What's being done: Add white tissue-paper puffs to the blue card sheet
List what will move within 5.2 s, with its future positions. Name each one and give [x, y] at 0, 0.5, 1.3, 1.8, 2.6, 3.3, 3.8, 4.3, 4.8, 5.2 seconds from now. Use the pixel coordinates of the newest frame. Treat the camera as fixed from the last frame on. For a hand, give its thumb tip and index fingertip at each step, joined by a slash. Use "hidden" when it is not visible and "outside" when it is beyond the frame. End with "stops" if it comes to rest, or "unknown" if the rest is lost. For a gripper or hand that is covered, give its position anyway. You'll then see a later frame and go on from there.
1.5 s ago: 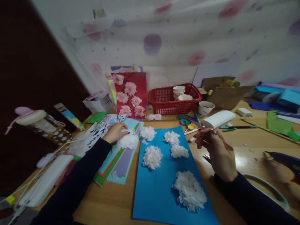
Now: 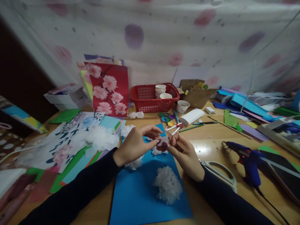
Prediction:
wooden craft stick: [174, 142] [174, 140] [184, 139] [184, 142] [196, 149] [180, 154] [180, 154] [178, 154] [176, 151] [195, 144]
small white tissue-paper piece: [162, 143] [163, 144] [165, 142] [161, 142] [162, 147] [163, 151] hidden hidden hidden hidden
left hand: [157, 141]/[162, 134] [157, 141]/[164, 135] [162, 144]/[162, 133] [161, 143]/[160, 133] [160, 150]/[162, 142] [160, 151]/[167, 137] [159, 150]/[168, 136] [160, 150]/[169, 136] [158, 147]/[166, 132] [140, 126]/[144, 118]
right hand: [166, 144]/[175, 147] [168, 145]/[177, 148] [170, 142]/[183, 145] [170, 145]/[183, 149] [213, 138]/[190, 150] [185, 143]/[178, 158] [183, 142]/[177, 158] [179, 142]/[175, 157] [178, 138]/[173, 153] [197, 129]/[188, 145]

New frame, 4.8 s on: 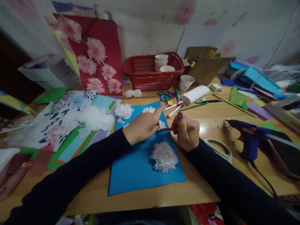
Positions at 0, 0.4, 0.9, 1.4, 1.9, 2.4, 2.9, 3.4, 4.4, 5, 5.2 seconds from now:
wooden craft stick: [175, 129] [199, 120] [187, 114] [181, 114] [170, 121] [170, 122] [168, 122] [168, 119] [164, 123] [177, 127] [175, 129]
small white tissue-paper piece: hidden hidden hidden [101, 117] [148, 123] [147, 126] [146, 122] [150, 123] [145, 122] [150, 130] [150, 133]
left hand: [156, 125]/[165, 110] [134, 101]/[140, 93] [72, 124]/[73, 121] [100, 120]/[96, 120] [146, 129]/[141, 129] [145, 127]/[149, 122] [148, 124]/[149, 123] [149, 125]/[152, 123] [146, 124]/[150, 119] [147, 130]/[150, 128] [148, 135]/[151, 133]
right hand: [179, 115]/[172, 131] [203, 103]/[190, 122] [196, 104]/[195, 115] [191, 105]/[188, 114] [184, 107]/[177, 120] [182, 109]/[178, 122] [182, 113]/[175, 122] [180, 111]/[174, 120] [176, 114]/[171, 124] [192, 105]/[188, 125] [189, 107]/[184, 128]

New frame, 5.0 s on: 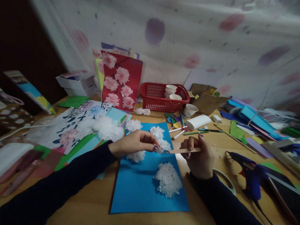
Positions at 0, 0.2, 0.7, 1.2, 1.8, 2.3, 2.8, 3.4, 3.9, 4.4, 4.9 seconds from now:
wooden craft stick: [184, 151] [182, 152] [174, 158] [174, 157] [185, 149] [188, 148] [189, 144] [187, 154] [186, 153] [183, 155] [185, 147]
small white tissue-paper piece: [159, 149] [159, 152] [158, 160] [159, 160] [163, 152] [162, 159] [166, 154] [166, 149] [166, 148] [165, 151] [166, 148]
left hand: [158, 149]/[159, 147] [158, 154]/[160, 152] [156, 161]/[162, 160] [164, 163]/[166, 162] [161, 156]/[161, 153] [160, 157]/[160, 160] [168, 151]/[162, 148] [165, 152]/[162, 153] [167, 151]/[168, 148] [170, 154]/[173, 150] [166, 148]/[169, 152]
right hand: [198, 134]/[194, 151] [195, 135]/[191, 152] [185, 138]/[180, 157] [184, 137]/[181, 155] [198, 133]/[194, 149] [203, 133]/[198, 150] [207, 135]/[198, 147] [173, 152]/[184, 155] [172, 149]/[182, 153] [170, 152]/[179, 156] [174, 149]/[182, 152]

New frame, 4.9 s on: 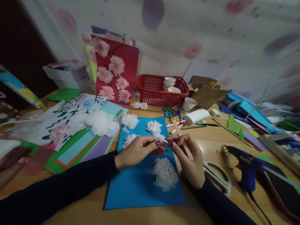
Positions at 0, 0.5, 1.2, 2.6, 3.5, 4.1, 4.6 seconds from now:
wooden craft stick: [183, 141] [174, 143] [180, 150] [182, 145] [181, 153] [174, 154] [171, 153]
small white tissue-paper piece: [163, 143] [162, 148] [161, 150] [161, 146] [157, 146] stops
left hand: [163, 143]/[166, 147] [165, 150]/[163, 158] [165, 150]/[164, 158] [162, 149]/[161, 151] [154, 145]/[154, 146] stops
right hand: [172, 144]/[180, 147] [166, 146]/[175, 149] [166, 153]/[177, 160] [168, 145]/[180, 149] [215, 145]/[186, 157] [190, 148]/[175, 159] [184, 149]/[173, 158]

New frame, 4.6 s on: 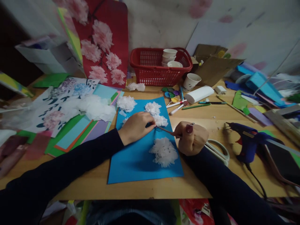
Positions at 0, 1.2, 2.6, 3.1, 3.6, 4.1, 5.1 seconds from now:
wooden craft stick: [170, 133] hidden [178, 122] [179, 118] [181, 116] [180, 117] [177, 115]
left hand: [154, 126]/[154, 127] [142, 127]/[152, 126] [141, 126]/[152, 126] [92, 101]/[95, 97] [94, 102]/[94, 102] [102, 103]/[102, 103] [106, 92]/[106, 93]

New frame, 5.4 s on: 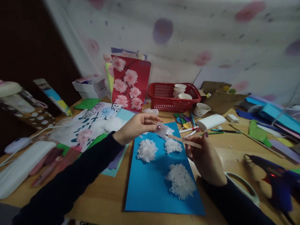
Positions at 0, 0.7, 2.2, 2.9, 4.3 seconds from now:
wooden craft stick: [185, 141] [187, 145] [190, 150] hidden [200, 153]
small white tissue-paper piece: [162, 131] [168, 139] [170, 148] [173, 150] [182, 149]
left hand: [160, 128]/[160, 123] [167, 138]/[167, 136] [169, 150]/[172, 146] [172, 152]/[171, 148] [178, 149]/[181, 151]
right hand: [205, 132]/[187, 140] [205, 133]/[190, 144] [206, 134]/[197, 149] unknown

